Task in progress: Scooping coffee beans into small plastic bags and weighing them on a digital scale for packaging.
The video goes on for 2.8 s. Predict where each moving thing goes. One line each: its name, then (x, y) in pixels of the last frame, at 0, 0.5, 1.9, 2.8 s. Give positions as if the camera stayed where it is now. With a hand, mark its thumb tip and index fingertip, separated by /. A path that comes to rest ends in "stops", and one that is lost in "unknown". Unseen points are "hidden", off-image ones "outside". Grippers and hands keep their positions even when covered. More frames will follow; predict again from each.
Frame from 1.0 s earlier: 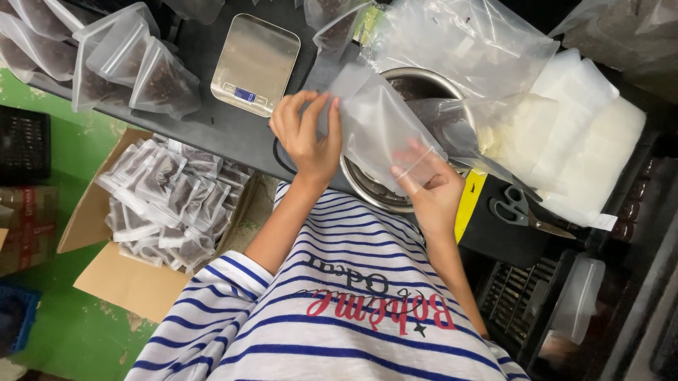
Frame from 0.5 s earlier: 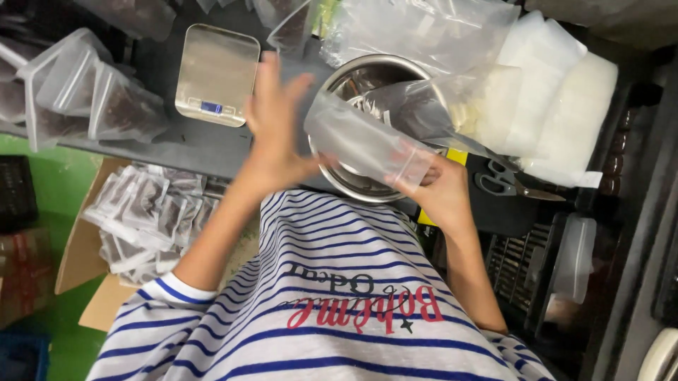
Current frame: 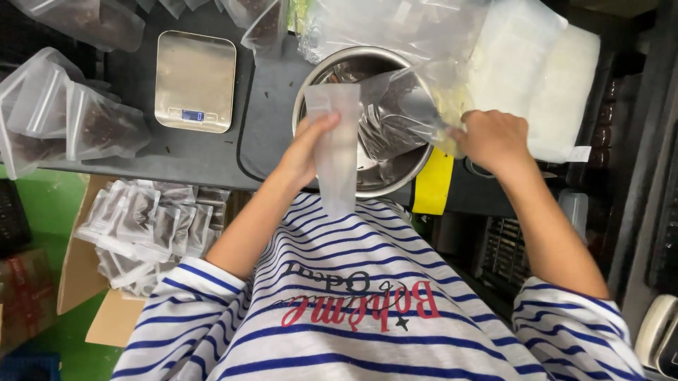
small frosted plastic pouch: (335, 146) (356, 141) (381, 104) (360, 89)
metal spoon: (443, 124) (430, 118) (496, 103) (506, 55)
left hand: (340, 120)/(341, 108) (333, 104)/(363, 122) (388, 135)/(372, 63) (380, 124)/(358, 71)
right hand: (457, 132)/(467, 131) (457, 123)/(458, 121) (532, 104)/(534, 102) (567, 101)/(561, 101)

